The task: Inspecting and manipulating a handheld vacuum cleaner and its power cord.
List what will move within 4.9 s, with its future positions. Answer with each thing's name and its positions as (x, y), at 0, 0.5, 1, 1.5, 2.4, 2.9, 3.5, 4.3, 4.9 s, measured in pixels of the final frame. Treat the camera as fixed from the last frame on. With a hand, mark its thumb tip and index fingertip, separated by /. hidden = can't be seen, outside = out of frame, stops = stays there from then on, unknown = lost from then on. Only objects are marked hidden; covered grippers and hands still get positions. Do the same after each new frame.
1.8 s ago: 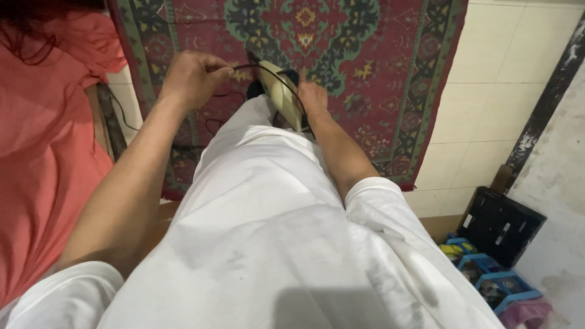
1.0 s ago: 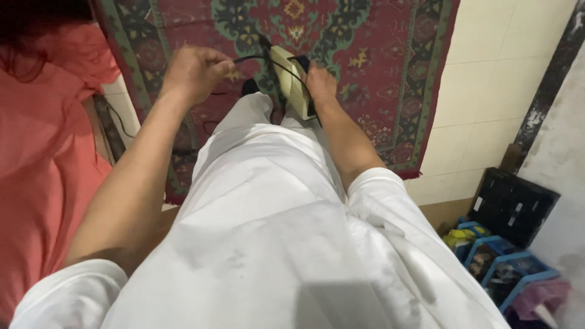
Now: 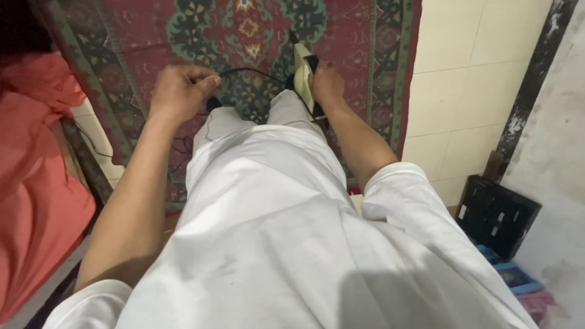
pale yellow handheld vacuum cleaner: (305, 77) (354, 76) (344, 91) (347, 79) (338, 67) (321, 66) (329, 62) (343, 74) (310, 89)
black power cord: (261, 72) (314, 100) (319, 99) (313, 83) (295, 75) (286, 77) (284, 79) (298, 92) (287, 93)
left hand: (216, 80)/(215, 77) (263, 99)/(261, 93) (273, 91)/(274, 85) (263, 76)/(259, 71) (246, 73)/(244, 67) (244, 75)/(241, 68) (243, 75)/(242, 70) (251, 85)/(250, 79) (244, 84)/(244, 77)
right hand: (310, 74)/(326, 64) (366, 69)/(378, 62) (350, 89)/(362, 77) (359, 67)/(369, 65) (348, 61)/(359, 53) (329, 64)/(340, 52) (335, 60)/(345, 57) (355, 69)/(367, 60) (325, 82)/(336, 75)

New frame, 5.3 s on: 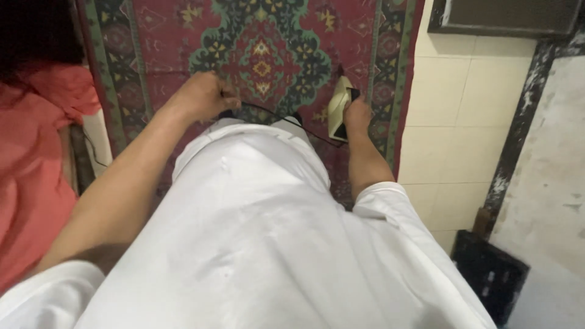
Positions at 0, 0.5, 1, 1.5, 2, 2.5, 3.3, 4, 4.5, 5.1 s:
pale yellow handheld vacuum cleaner: (341, 107) (306, 101) (318, 101) (293, 103) (322, 96) (314, 84) (248, 52) (243, 35) (229, 38) (316, 60)
black power cord: (283, 118) (266, 111) (263, 113) (251, 106) (277, 102) (262, 93) (253, 59) (253, 51) (239, 61) (247, 69)
left hand: (237, 105)/(235, 105) (211, 97)/(211, 93) (211, 103)/(209, 94) (200, 101)/(201, 96) (221, 94)/(222, 88) (215, 87)/(214, 81) (248, 77)/(247, 85) (248, 49)/(247, 55) (231, 59)/(232, 61) (205, 71)/(201, 67)
right hand: (348, 101)/(359, 99) (313, 101)/(325, 94) (326, 96)/(338, 93) (306, 98)/(315, 90) (337, 85)/(347, 85) (326, 77)/(336, 77) (260, 71)/(269, 80) (249, 78)/(252, 75) (245, 83)/(242, 78) (318, 72)/(330, 77)

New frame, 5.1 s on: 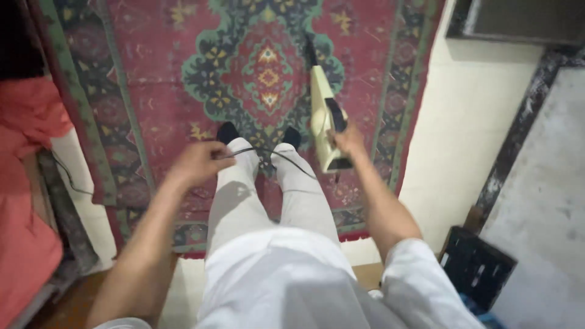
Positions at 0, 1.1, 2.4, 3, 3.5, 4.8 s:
pale yellow handheld vacuum cleaner: (326, 117) (357, 96) (328, 102) (384, 93) (341, 102) (354, 109)
black power cord: (272, 153) (345, 69) (382, 70) (389, 81) (387, 68) (387, 85)
left hand: (234, 163)/(227, 155) (288, 58)/(283, 69) (333, 80)/(328, 78) (330, 88)/(324, 88) (339, 79)/(331, 81) (339, 90)/(332, 90)
right hand: (330, 130)/(340, 131) (364, 92)/(373, 83) (345, 95)/(350, 85) (390, 85)/(401, 81) (350, 101)/(356, 99) (364, 105)/(367, 104)

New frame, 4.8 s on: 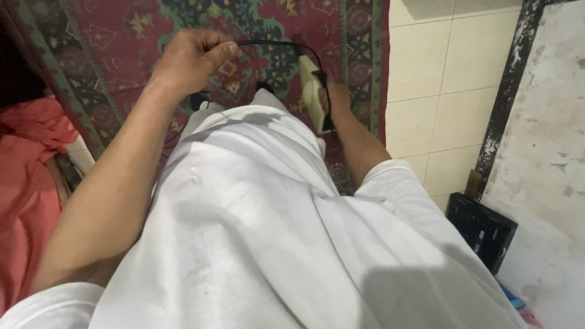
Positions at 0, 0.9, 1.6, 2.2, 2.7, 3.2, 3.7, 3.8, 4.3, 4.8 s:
pale yellow handheld vacuum cleaner: (314, 92) (337, 86) (351, 97) (331, 105) (343, 99) (351, 90) (311, 98) (320, 95) (354, 74) (305, 94)
black power cord: (288, 44) (304, 61) (314, 67) (307, 75) (302, 73) (300, 70) (292, 67) (291, 66) (295, 65) (285, 64)
left hand: (233, 48)/(233, 50) (241, 80)/(244, 85) (245, 79)/(247, 83) (246, 79)/(246, 80) (242, 77)/(242, 77) (237, 77)/(236, 78) (232, 77)/(231, 78) stops
right hand: (324, 87)/(328, 87) (344, 84)/(356, 72) (357, 92)/(371, 86) (337, 105)/(354, 92) (352, 99)/(364, 93) (356, 89)/(370, 81) (322, 100)/(333, 88) (331, 95)/(341, 82) (359, 69)/(373, 61) (323, 92)/(326, 82)

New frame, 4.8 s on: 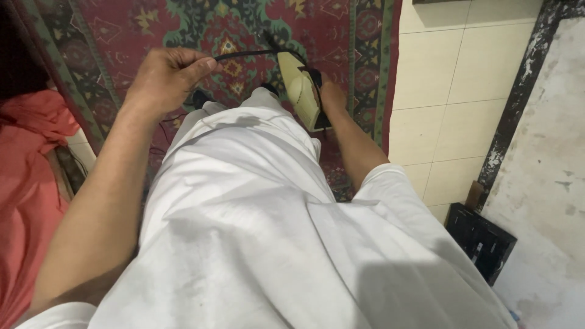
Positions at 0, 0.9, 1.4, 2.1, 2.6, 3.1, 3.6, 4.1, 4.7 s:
pale yellow handheld vacuum cleaner: (302, 89) (322, 83) (339, 82) (311, 83) (351, 64) (316, 67) (305, 49) (302, 51) (331, 46)
black power cord: (272, 51) (273, 55) (284, 63) (289, 53) (281, 59) (272, 40) (260, 40) (255, 38) (252, 46)
left hand: (212, 63)/(215, 65) (208, 65)/(209, 66) (219, 66)/(221, 67) (220, 64)/(225, 68) (205, 70)/(208, 71) (199, 69)/(203, 70) (187, 63)/(191, 65) (184, 65)/(190, 65) (176, 70)/(178, 73)
right hand: (320, 86)/(323, 76) (329, 83)/(344, 66) (350, 80)/(361, 80) (327, 82)/(333, 66) (359, 57)/(370, 61) (323, 61)/(337, 51) (315, 50)/(331, 43) (314, 46)/(327, 36) (333, 44)/(344, 47)

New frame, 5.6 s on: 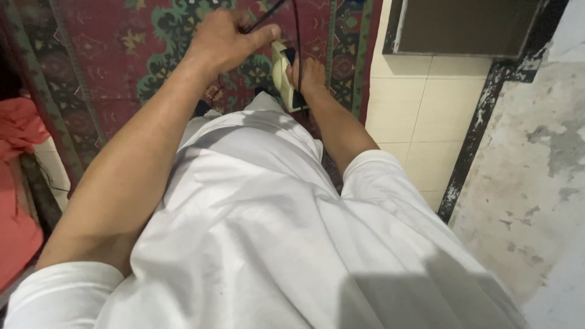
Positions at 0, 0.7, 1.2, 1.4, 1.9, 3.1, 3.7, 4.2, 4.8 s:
pale yellow handheld vacuum cleaner: (287, 75) (339, 75) (296, 74) (317, 72) (346, 68) (346, 73) (354, 83) (333, 92) (313, 92)
black power cord: (291, 3) (293, 52) (289, 51) (290, 65) (293, 78) (299, 86) (307, 98) (293, 94) (262, 97)
left hand: (275, 36)/(252, 38) (235, 68)/(236, 67) (246, 65)/(243, 65) (240, 70)/(240, 73) (245, 81)/(244, 81) (254, 87)/(254, 85) (264, 96)/(261, 92) (245, 92)/(243, 93) (208, 103)/(214, 103)
right hand: (288, 66)/(299, 53) (343, 65)/(359, 58) (310, 69)/(322, 58) (332, 64)/(344, 65) (350, 60)/(359, 64) (348, 71)/(366, 65) (366, 84)/(381, 80) (335, 92)/(350, 86) (325, 94)/(339, 87)

